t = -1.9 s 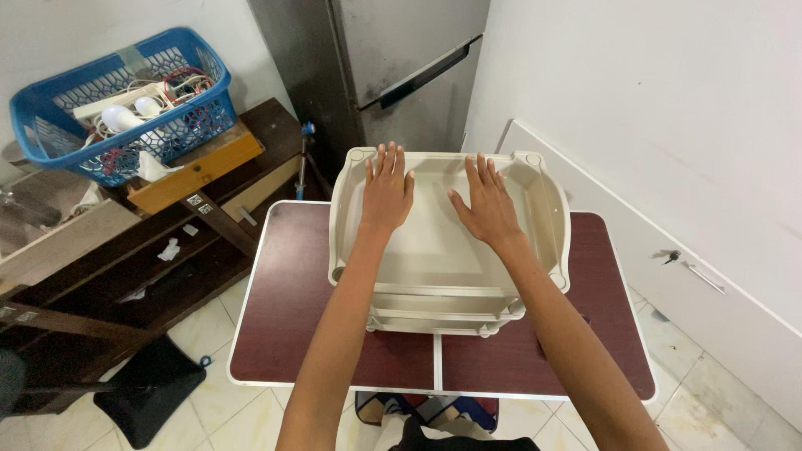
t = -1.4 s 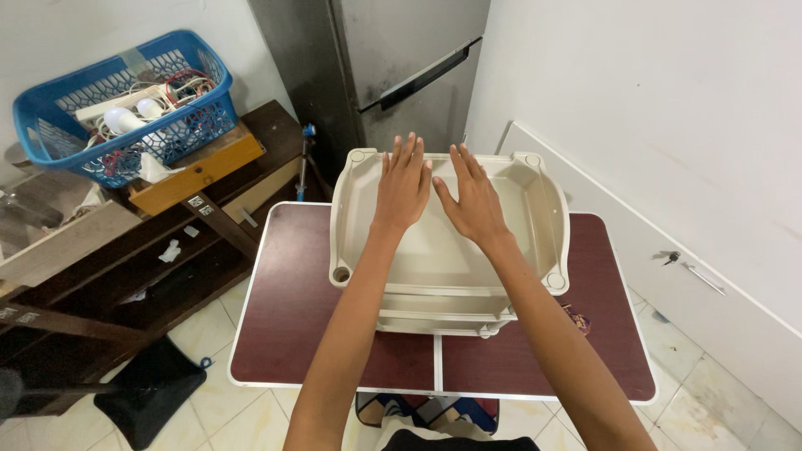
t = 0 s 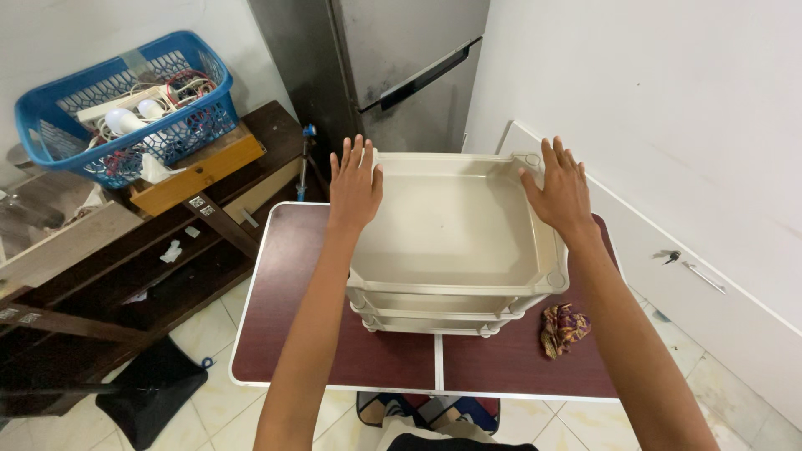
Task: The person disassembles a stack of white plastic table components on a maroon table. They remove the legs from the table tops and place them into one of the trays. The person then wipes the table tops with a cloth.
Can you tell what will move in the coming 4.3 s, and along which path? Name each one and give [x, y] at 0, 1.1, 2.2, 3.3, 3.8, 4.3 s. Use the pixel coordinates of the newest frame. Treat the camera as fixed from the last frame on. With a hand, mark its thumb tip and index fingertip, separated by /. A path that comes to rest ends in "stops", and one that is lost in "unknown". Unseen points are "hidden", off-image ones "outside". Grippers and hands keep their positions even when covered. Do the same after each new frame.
left hand: [377, 167]/[366, 143] [358, 170]/[347, 146] [559, 291]/[572, 243] [552, 309]/[558, 292] [543, 306]/[551, 292] [531, 302]/[541, 293]
right hand: [523, 172]/[549, 142] [522, 177]/[547, 148] [582, 250]/[606, 224] [530, 321]/[534, 303] [513, 312]/[523, 291] [510, 302]/[511, 295]

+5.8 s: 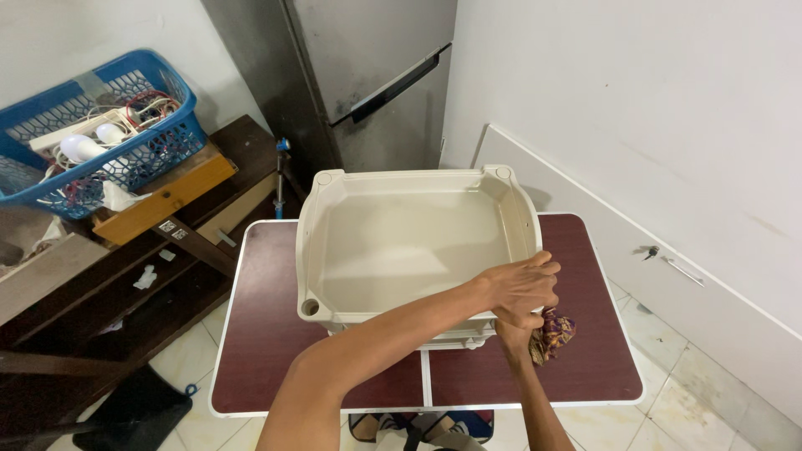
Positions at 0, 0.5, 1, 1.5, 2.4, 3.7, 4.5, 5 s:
left hand: [535, 319]/[518, 302] [536, 318]/[523, 301] [535, 317]/[522, 300] [536, 318]/[520, 300] [537, 319]/[523, 303] [522, 306]/[525, 296] [436, 226]/[446, 192] [258, 256]/[269, 242]
right hand: [501, 300]/[510, 293] [500, 299]/[505, 289] [502, 302]/[505, 288] [500, 305]/[500, 296] [502, 306]/[512, 293] [500, 313]/[498, 301] [586, 222]/[592, 204] [362, 228]/[356, 202]

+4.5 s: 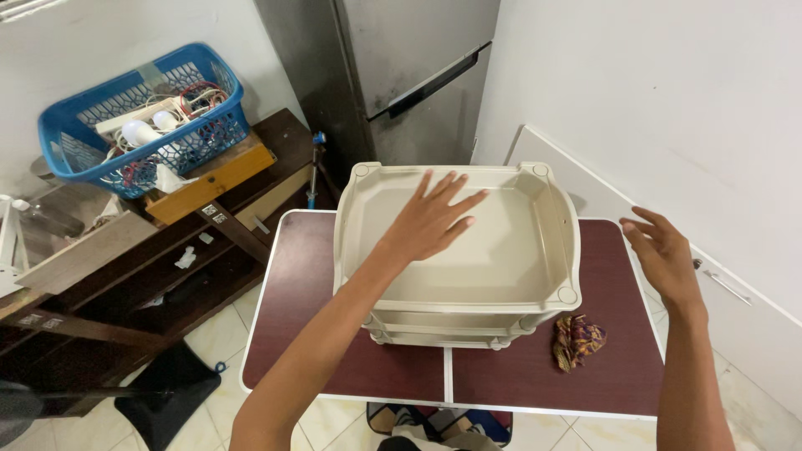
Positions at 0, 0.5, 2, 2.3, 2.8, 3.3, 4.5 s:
left hand: [473, 221]/[485, 189] [302, 236]/[312, 224] [351, 305]/[363, 303] [354, 296]/[363, 301] [358, 294]/[365, 306] [357, 290]/[361, 297] [360, 289]/[361, 298]
right hand: [627, 229]/[634, 211] [404, 215]/[400, 191] [324, 325]/[338, 290] [327, 319]/[340, 289] [327, 321]/[346, 296] [325, 320]/[342, 295] [328, 310]/[343, 290]

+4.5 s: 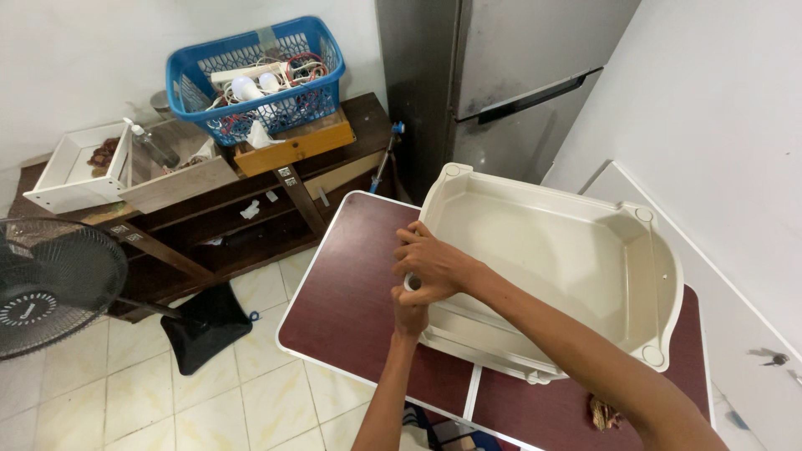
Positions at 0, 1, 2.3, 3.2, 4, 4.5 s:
left hand: [427, 283]/[425, 293] [422, 276]/[423, 292] [414, 288]/[431, 277] [387, 267]/[408, 255] [436, 231]/[438, 210] [449, 185]/[456, 166]
right hand: [402, 297]/[418, 281] [399, 294]/[417, 278] [408, 292]/[415, 270] [514, 198]/[517, 162] [649, 234]/[647, 206] [659, 291]/[675, 273]

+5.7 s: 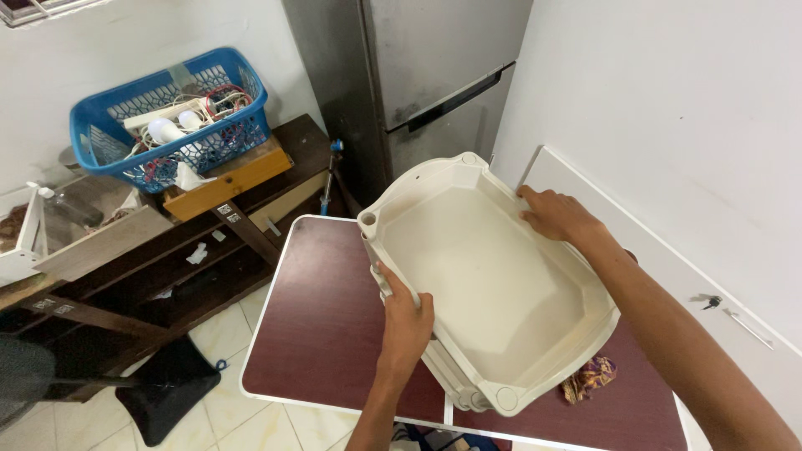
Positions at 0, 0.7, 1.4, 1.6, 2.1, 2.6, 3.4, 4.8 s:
white plastic stacked tray rack: [486, 283] [483, 267] [472, 271] [472, 272] [477, 274] [475, 278] [469, 282] [472, 264]
left hand: [421, 289]/[373, 260] [404, 241]/[385, 200] [407, 237]/[396, 196] [409, 238]/[388, 202] [415, 278]/[384, 232] [394, 310]/[377, 266] [377, 228]/[396, 204] [397, 194]/[424, 180]
right hand: [524, 214]/[523, 195] [551, 237]/[562, 218] [549, 257]/[564, 247] [546, 259]/[567, 246] [514, 195]/[527, 147] [495, 165]/[487, 151] [571, 206]/[571, 192] [570, 233]/[588, 217]

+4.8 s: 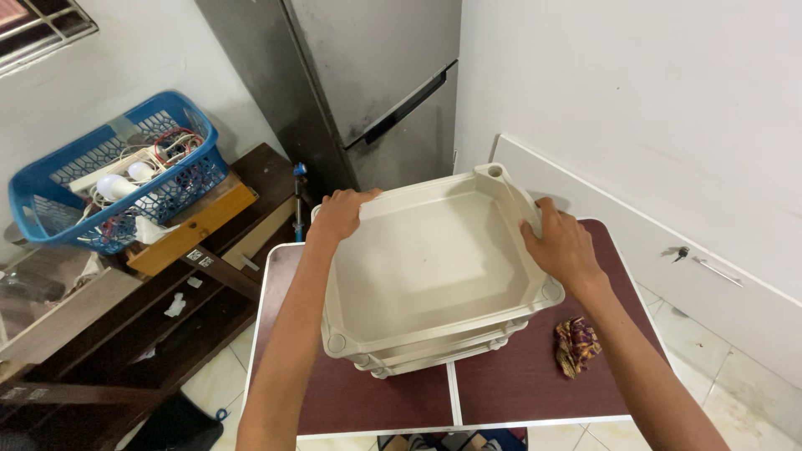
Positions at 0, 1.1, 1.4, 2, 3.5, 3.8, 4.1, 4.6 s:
white plastic stacked tray rack: [436, 268] [421, 265] [427, 268] [422, 265] stops
left hand: [355, 210]/[380, 191] [544, 306]/[546, 285] [558, 320]/[556, 296] [556, 316]/[547, 309] [556, 323]/[551, 314] [551, 321]/[542, 312] [555, 319]/[546, 311] [555, 317]/[554, 303]
right hand: [524, 222]/[539, 203] [518, 309]/[520, 299] [521, 315]/[520, 293] [509, 309]/[513, 293] [508, 311]/[510, 298] [510, 315]/[506, 304] [508, 311]/[505, 301] [510, 311]/[511, 306]

